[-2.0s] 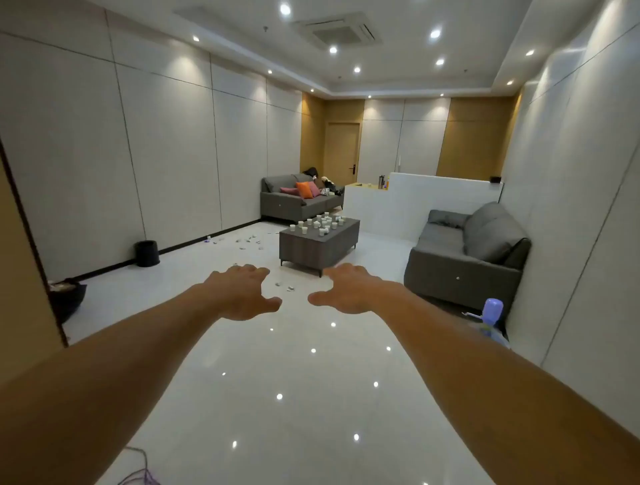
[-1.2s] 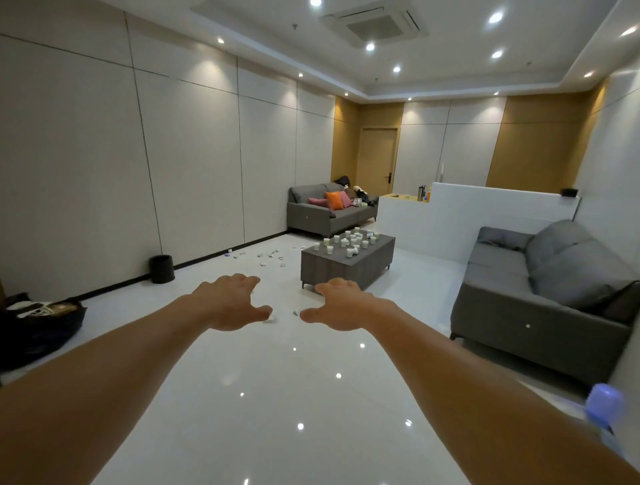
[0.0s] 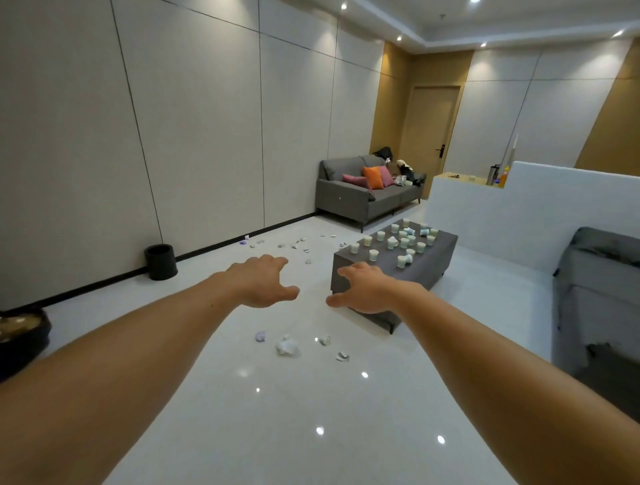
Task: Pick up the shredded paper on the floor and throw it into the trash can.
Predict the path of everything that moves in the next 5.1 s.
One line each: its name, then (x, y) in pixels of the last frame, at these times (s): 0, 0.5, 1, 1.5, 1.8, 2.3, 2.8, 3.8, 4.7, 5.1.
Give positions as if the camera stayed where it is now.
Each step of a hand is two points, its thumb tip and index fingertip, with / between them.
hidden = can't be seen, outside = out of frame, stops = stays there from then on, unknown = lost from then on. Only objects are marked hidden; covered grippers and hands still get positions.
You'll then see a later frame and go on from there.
crushed blue and white paper cup: (342, 356) (342, 356) (342, 356) (342, 356) (342, 356) (342, 356) (341, 359) (312, 336) (249, 238) (208, 222)
crushed blue and white paper cup: (325, 340) (325, 340) (325, 340) (325, 340) (325, 340) (325, 340) (325, 340) (325, 341) (264, 237) (228, 220)
left hand: (298, 289)/(285, 256) (313, 236)/(308, 219) (329, 221)/(324, 211) (336, 230)/(330, 226) (328, 252)/(322, 250) (333, 318)/(327, 319) (333, 346)/(327, 347) (316, 334)/(310, 336) (254, 236)/(243, 235) (214, 219)/(202, 218)
right hand: (325, 300)/(339, 269) (320, 247)/(330, 232) (340, 227)/(346, 218) (339, 234)/(344, 229) (333, 255)/(336, 254) (343, 331)/(343, 327) (344, 359)/(342, 356) (324, 341)/(321, 336) (265, 237)/(257, 234) (230, 223)/(221, 217)

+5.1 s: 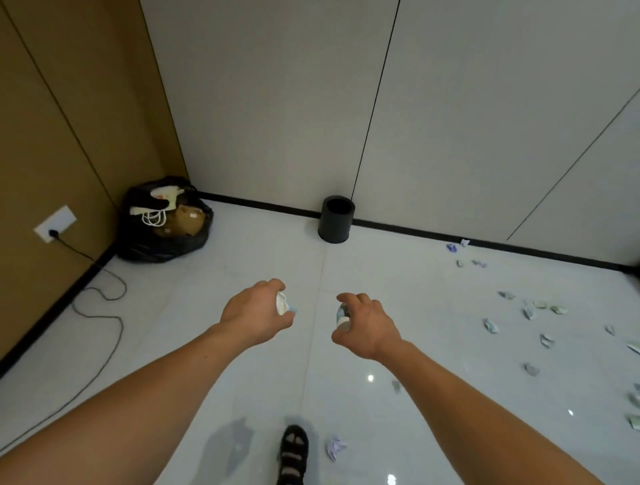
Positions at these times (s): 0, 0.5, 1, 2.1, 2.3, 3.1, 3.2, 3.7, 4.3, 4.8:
crushed blue and white paper cup: (283, 304) (286, 196) (318, 151) (342, 165) (339, 185) hidden hidden hidden hidden hidden
crushed blue and white paper cup: (343, 316) (340, 208) (348, 163) (352, 174) (345, 194) hidden hidden hidden hidden hidden
left hand: (296, 308)/(282, 282) (294, 199)/(286, 184) (323, 153)/(318, 145) (346, 165)/(343, 165) (343, 186)/(340, 185) (361, 180)/(361, 178) (366, 176)/(367, 173) (384, 151)/(398, 150) (349, 209)/(378, 220) (380, 301)/(411, 319)
right hand: (335, 333)/(339, 295) (333, 214)/(338, 192) (341, 164)/(349, 151) (348, 172)/(356, 169) (342, 192)/(350, 190) (359, 188)/(371, 188) (363, 183)/(376, 183) (380, 158)/(400, 164) (325, 231)/(343, 253) (340, 322)/(363, 358)

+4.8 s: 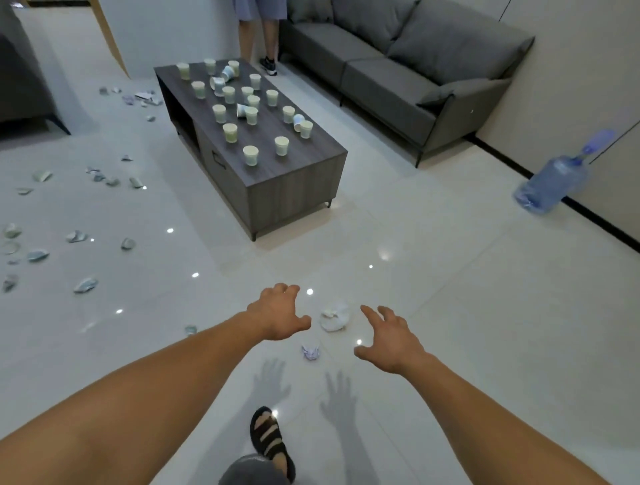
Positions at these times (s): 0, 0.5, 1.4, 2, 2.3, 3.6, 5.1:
crumpled white tissue: (334, 317) (334, 317) (334, 317) (310, 310) (301, 323) (256, 304) hidden
crumpled purple paper: (311, 353) (311, 353) (311, 353) (311, 353) (311, 353) (263, 288) outside
left hand: (311, 318)/(296, 285) (329, 265)/(313, 249) (322, 332)/(311, 325) (321, 321)/(307, 300) (305, 329)/(299, 319) (260, 311)/(249, 301) unknown
right hand: (354, 346)/(364, 302) (356, 292)/(351, 263) (340, 334)/(323, 317) (303, 311)/(304, 315) (302, 317)/(303, 322) (272, 289)/(263, 287) outside

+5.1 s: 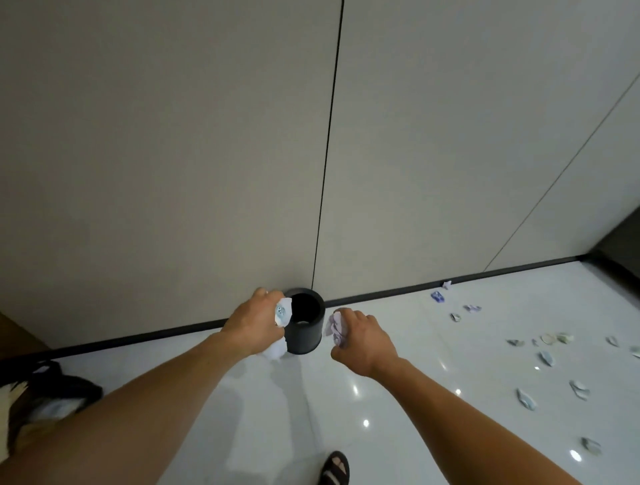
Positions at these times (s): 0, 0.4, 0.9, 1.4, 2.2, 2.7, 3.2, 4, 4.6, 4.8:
crumpled white tissue: (282, 315) (293, 259) (297, 280) (300, 308) (304, 318) stops
crumpled purple paper: (336, 327) (323, 270) (312, 298) (306, 319) hidden hidden hidden hidden hidden hidden
left hand: (280, 326)/(281, 301) (291, 263)/(293, 249) (299, 281)/(300, 268) (303, 312)/(302, 292) (303, 307)/(308, 294) (328, 289)/(332, 280) (419, 343)/(431, 332) outside outside outside
right hand: (335, 345)/(335, 320) (322, 270)/(325, 255) (309, 287)/(314, 279) (303, 310)/(316, 300) (312, 311)/(323, 304) (335, 303)/(350, 298) (422, 376)/(449, 383) outside outside outside

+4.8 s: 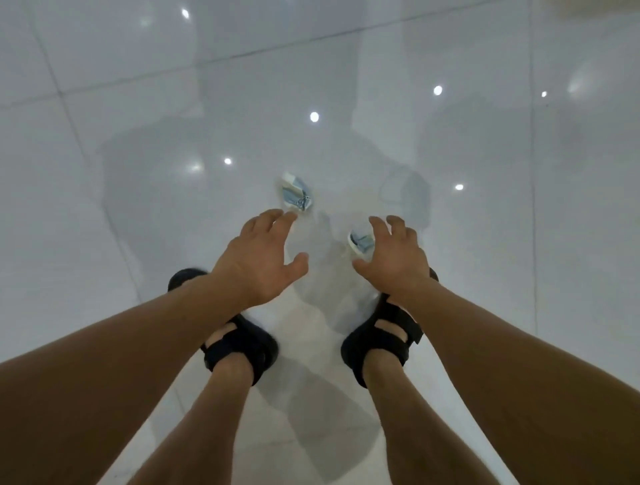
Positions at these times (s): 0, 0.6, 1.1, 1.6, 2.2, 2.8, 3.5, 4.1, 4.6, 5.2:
crushed blue and white paper cup: (361, 244) (294, 212) (213, 240) outside hidden hidden hidden hidden outside hidden
crushed blue and white paper cup: (295, 193) (295, 193) (291, 186) (62, 44) hidden hidden hidden hidden outside hidden
left hand: (307, 251)/(292, 209) (305, 210)/(297, 186) (220, 241)/(207, 214) outside unknown
right hand: (355, 259)/(373, 216) (283, 232)/(300, 175) (298, 214)/(280, 186) (29, 76)/outside unknown

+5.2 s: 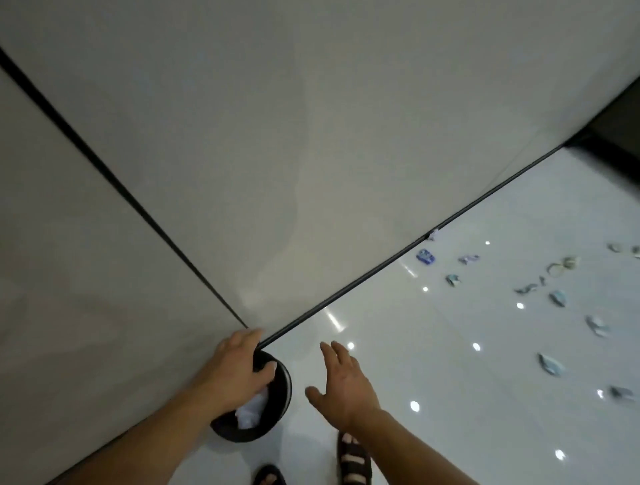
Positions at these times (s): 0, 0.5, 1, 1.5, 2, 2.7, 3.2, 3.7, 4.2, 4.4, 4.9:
crushed blue and white paper cup: (622, 393) (622, 393) (622, 393) (622, 393) (622, 393) (622, 393) (619, 393) (594, 370) (532, 373) (549, 365) outside
crushed blue and white paper cup: (551, 365) (551, 365) (551, 365) (551, 365) (551, 365) (551, 365) (551, 365) (551, 365) (549, 368) (566, 365) outside
left hand: (275, 357)/(260, 323) (624, 394)/(579, 294) outside outside outside outside (620, 382)/(597, 368) (597, 367)/(593, 363) (539, 375)/(531, 371) (555, 366)/(549, 363) outside
right hand: (306, 385)/(324, 338) outside outside outside outside outside (619, 398)/(618, 384) (596, 377)/(587, 348) (557, 376)/(544, 360) (573, 371)/(563, 354) outside

